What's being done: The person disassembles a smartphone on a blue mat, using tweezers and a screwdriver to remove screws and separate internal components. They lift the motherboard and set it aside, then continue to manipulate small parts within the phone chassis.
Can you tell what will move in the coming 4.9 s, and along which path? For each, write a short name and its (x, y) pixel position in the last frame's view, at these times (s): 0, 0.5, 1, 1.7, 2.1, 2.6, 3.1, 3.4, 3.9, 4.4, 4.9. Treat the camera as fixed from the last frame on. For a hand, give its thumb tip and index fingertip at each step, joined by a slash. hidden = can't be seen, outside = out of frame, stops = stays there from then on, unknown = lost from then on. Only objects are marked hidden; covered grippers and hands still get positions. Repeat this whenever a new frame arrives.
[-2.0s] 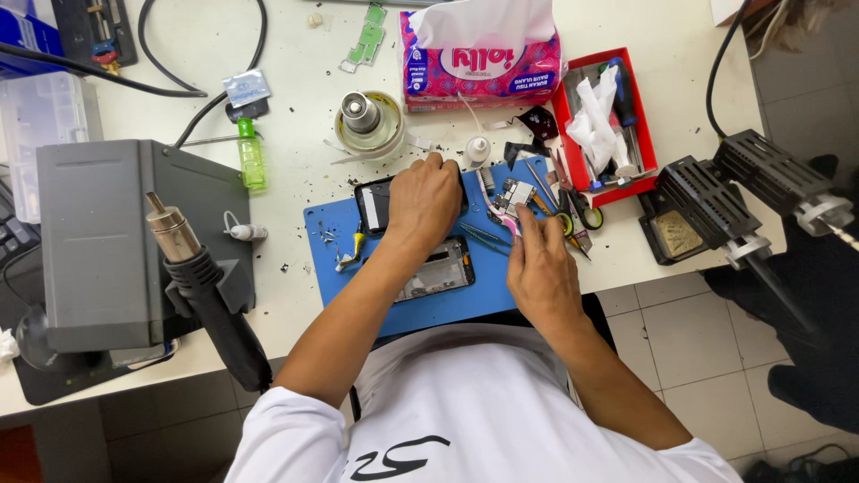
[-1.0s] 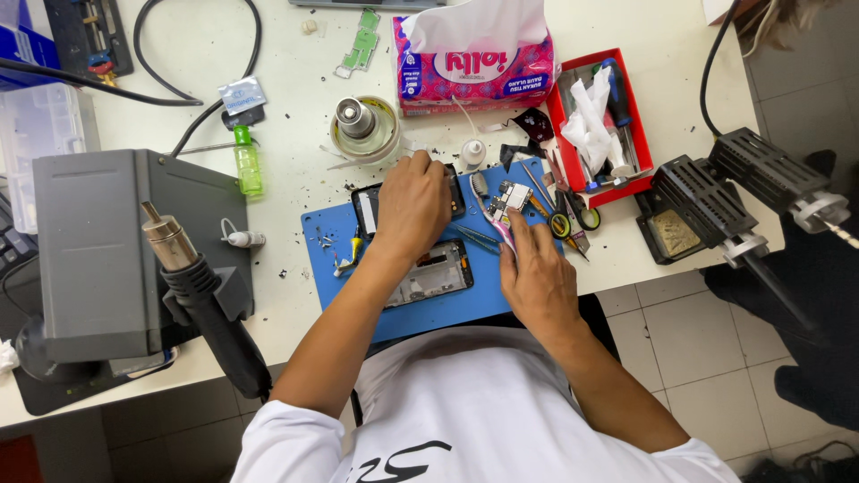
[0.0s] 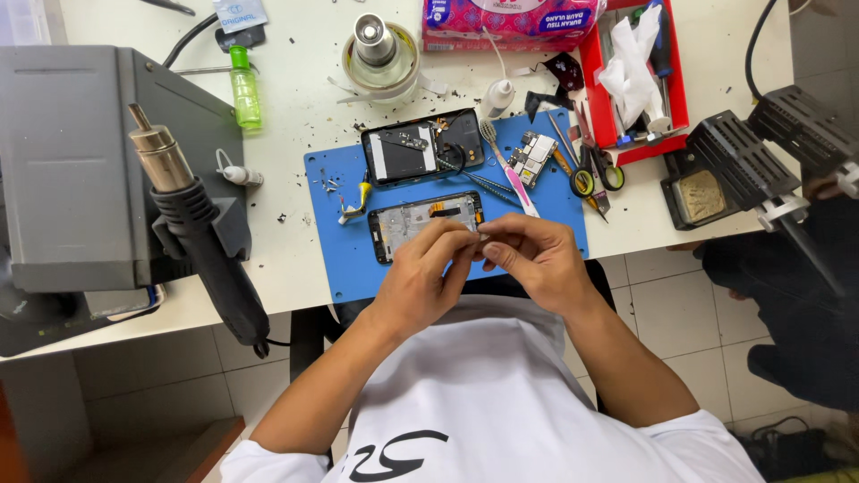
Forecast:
tiny phone component: (481, 239) (478, 241) (473, 241) (473, 232) (477, 231) (493, 219) (491, 218) (489, 219) (483, 218) stops
left hand: (470, 240)/(478, 241) (467, 247)/(476, 251) (466, 245)/(471, 247) (465, 237)/(470, 250) (468, 234)/(473, 248) (467, 237)/(474, 237) (462, 239)/(466, 232) stops
right hand: (487, 252)/(480, 229) (482, 245)/(481, 236) (478, 246)/(479, 226) (484, 230)/(477, 232) (485, 231)/(478, 233) (497, 219)/(494, 228) (500, 219)/(493, 225) (497, 223)/(491, 227) (492, 221)/(490, 228) (488, 221)/(490, 227) (488, 232)/(476, 225)

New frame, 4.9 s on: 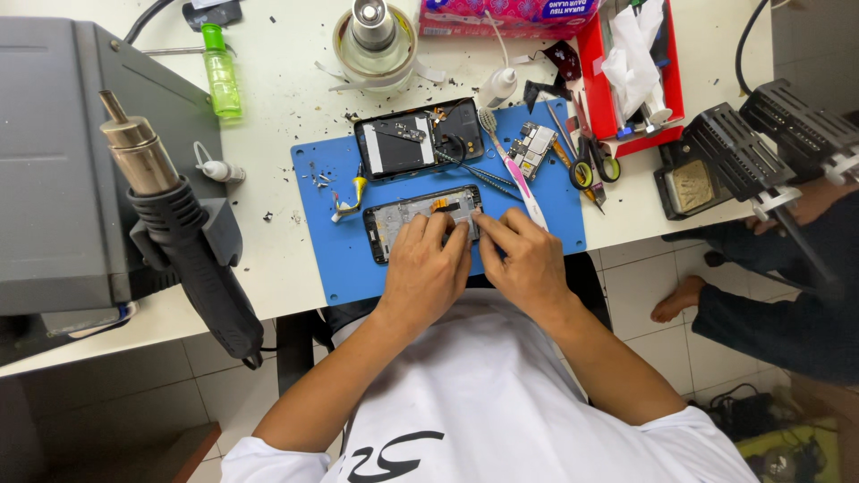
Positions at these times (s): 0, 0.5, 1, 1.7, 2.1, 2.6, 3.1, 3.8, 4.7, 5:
green patterned metal tweezers: (491, 180) (491, 180) (491, 180) (491, 180) (491, 180) (491, 180) (491, 180) (472, 186) (514, 158) (510, 160)
left hand: (463, 242)/(464, 227) (464, 241)/(464, 228) (462, 242)/(464, 226) (455, 241)/(464, 225) (459, 239)/(463, 227) (464, 237)/(463, 227) (467, 238)/(463, 227) (471, 242)/(470, 219) (459, 248)/(466, 236) (456, 246)/(456, 248)
right hand: (489, 228)/(476, 221) (480, 228)/(476, 217) (476, 231)/(475, 213) (492, 233)/(482, 215) (493, 233)/(478, 220) (494, 233)/(476, 219) (490, 240)/(480, 225) (495, 197)/(499, 185) (513, 172)/(517, 149) (526, 174)/(525, 155)

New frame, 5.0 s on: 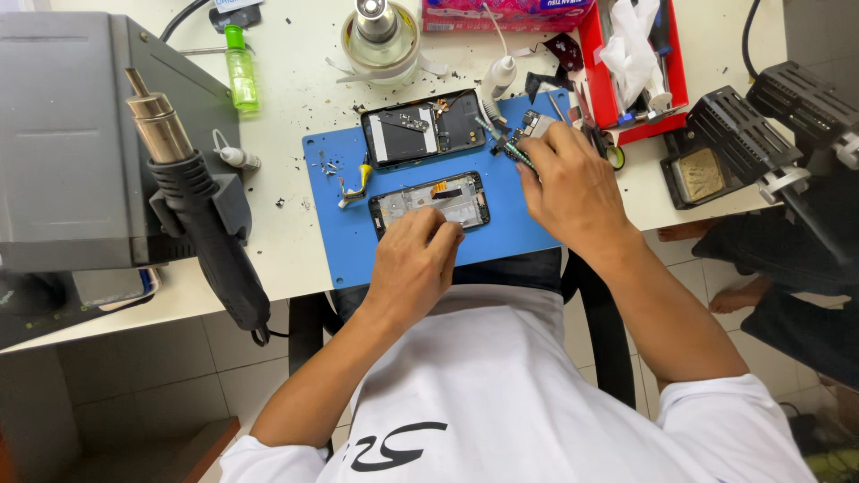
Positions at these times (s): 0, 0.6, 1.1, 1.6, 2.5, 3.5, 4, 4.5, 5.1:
green patterned metal tweezers: (510, 148) (524, 145) (549, 193) (528, 227) (518, 232) (516, 240) (527, 235) (540, 227) (539, 226)
left hand: (456, 232)/(456, 233) (421, 210)/(425, 204) (477, 233)/(475, 214) (491, 232)/(479, 203) (488, 231)/(479, 200) (487, 231)/(478, 202) (484, 228)/(478, 203) (481, 227)/(478, 203) (478, 232)/(472, 214)
right hand: (526, 161)/(524, 142) (530, 153)/(530, 145) (515, 191)/(524, 185) (495, 208)/(502, 203) (488, 216)/(492, 212) (483, 220)/(488, 215) (494, 217)/(497, 214) (513, 208)/(512, 215) (511, 207)/(510, 214)

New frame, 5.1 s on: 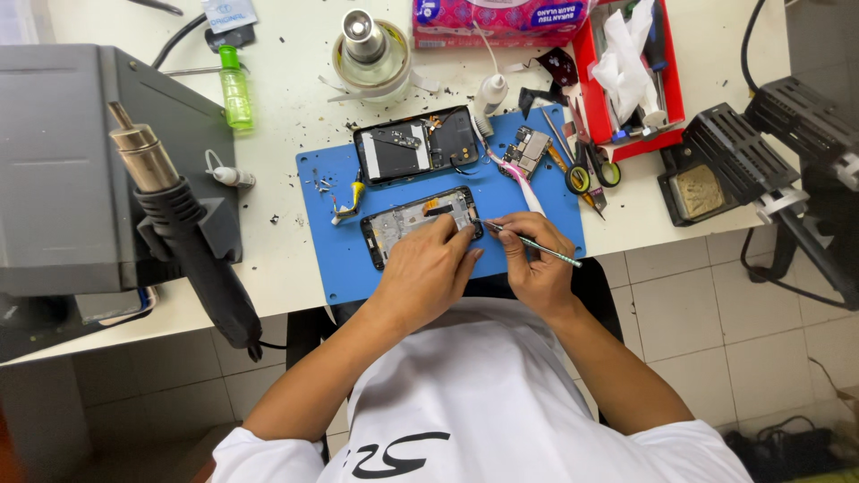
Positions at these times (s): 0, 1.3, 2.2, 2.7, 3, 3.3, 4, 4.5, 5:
green patterned metal tweezers: (533, 244) (467, 149) (476, 142) (493, 151) (500, 175) (511, 186) (533, 169) (523, 186) (537, 182)
tiny metallic module with flex connector: hidden (432, 118) (435, 120) (428, 128) (427, 147) (427, 157) (452, 163) (469, 181) (484, 181)
left hand: (473, 248)/(467, 229) (437, 196)/(430, 171) (432, 187)/(422, 165) (422, 166)/(418, 148) (423, 155)/(429, 136) (418, 160)/(427, 151) (441, 162)/(448, 150) (455, 174)/(467, 168) (475, 178)/(487, 161)
right hand: (505, 225)/(504, 231) (447, 138)/(440, 126) (457, 136)/(453, 130) (464, 145)/(464, 137) (465, 168)/(466, 159) (474, 186)/(478, 171) (510, 169)/(492, 164) (489, 192)/(478, 180) (490, 187)/(488, 181)

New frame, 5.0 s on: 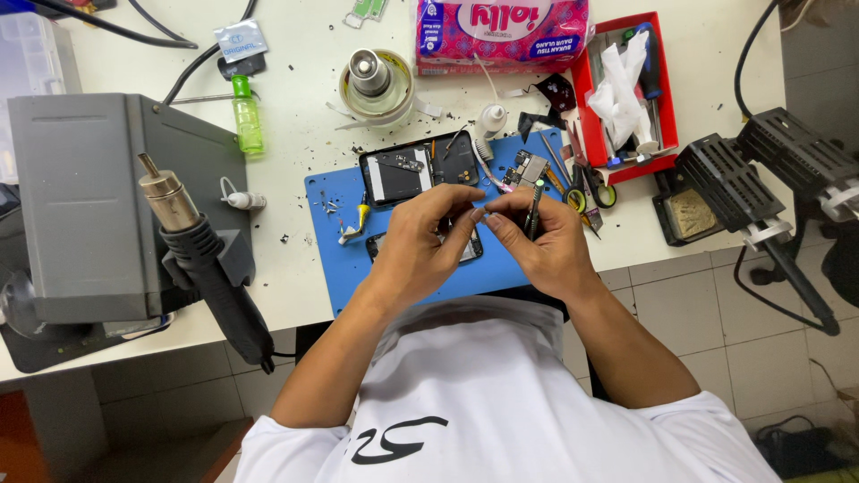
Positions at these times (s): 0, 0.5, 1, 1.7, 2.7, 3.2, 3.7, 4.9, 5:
green patterned metal tweezers: (534, 209) (538, 212) (534, 225) (507, 236) (523, 258) (535, 244) (516, 236) (503, 237) (502, 239)
tiny metallic module with flex connector: (483, 209) (488, 215) (488, 224) (485, 228) (492, 239) (491, 235) (484, 233) (477, 231) (476, 232)
left hand: (475, 207)/(486, 192) (478, 205)/(490, 188) (477, 219)/(490, 202) (434, 215)/(441, 198) (482, 232)/(485, 237) (484, 225)/(477, 238) (468, 243)/(472, 237) (461, 248)/(468, 222) (466, 243)/(470, 217)
right hand: (489, 213)/(487, 207) (497, 217)/(495, 214) (491, 232)/(493, 229) (493, 231)/(492, 234) (499, 244)/(496, 245) (498, 238)/(490, 232) (492, 229)/(487, 229) (487, 233)/(483, 233) (484, 236)/(479, 235)

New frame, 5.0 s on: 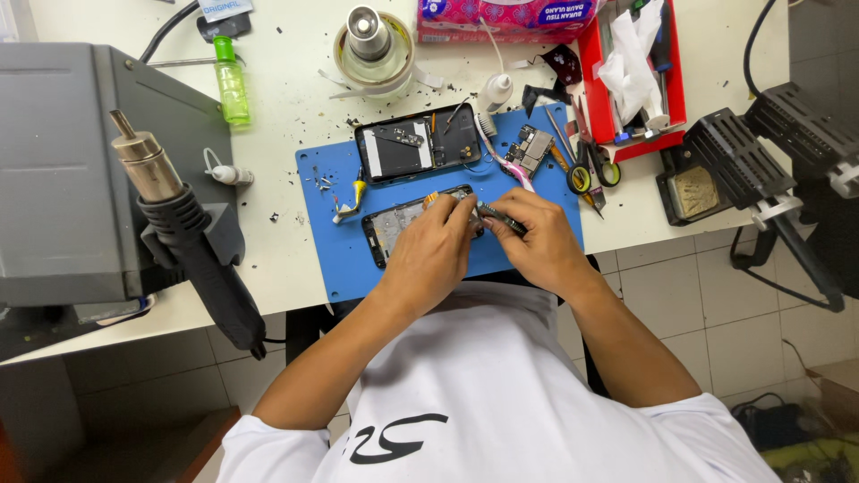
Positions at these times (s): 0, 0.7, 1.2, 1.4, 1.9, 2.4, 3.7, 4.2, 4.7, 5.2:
green patterned metal tweezers: (505, 219) (520, 198) (489, 203) (488, 205) (497, 229) (484, 233) (477, 243) (477, 243) (470, 247) (499, 221)
left hand: (468, 223)/(472, 196) (470, 214)/(474, 227) (455, 222)/(454, 212) (457, 222)/(455, 213) (455, 223)/(454, 216) (454, 227)/(458, 215) (448, 241)/(455, 224) (448, 240)/(456, 220) (453, 230)/(460, 212) (454, 231)/(456, 227)
right hand: (485, 216)/(480, 215) (484, 207)/(485, 206) (480, 208)/(475, 208) (481, 209)/(477, 210) (491, 220)/(479, 218) (495, 231)/(474, 222) (487, 237)/(476, 225) (485, 238)/(474, 221) (488, 240)/(475, 212) (491, 229)/(474, 206)

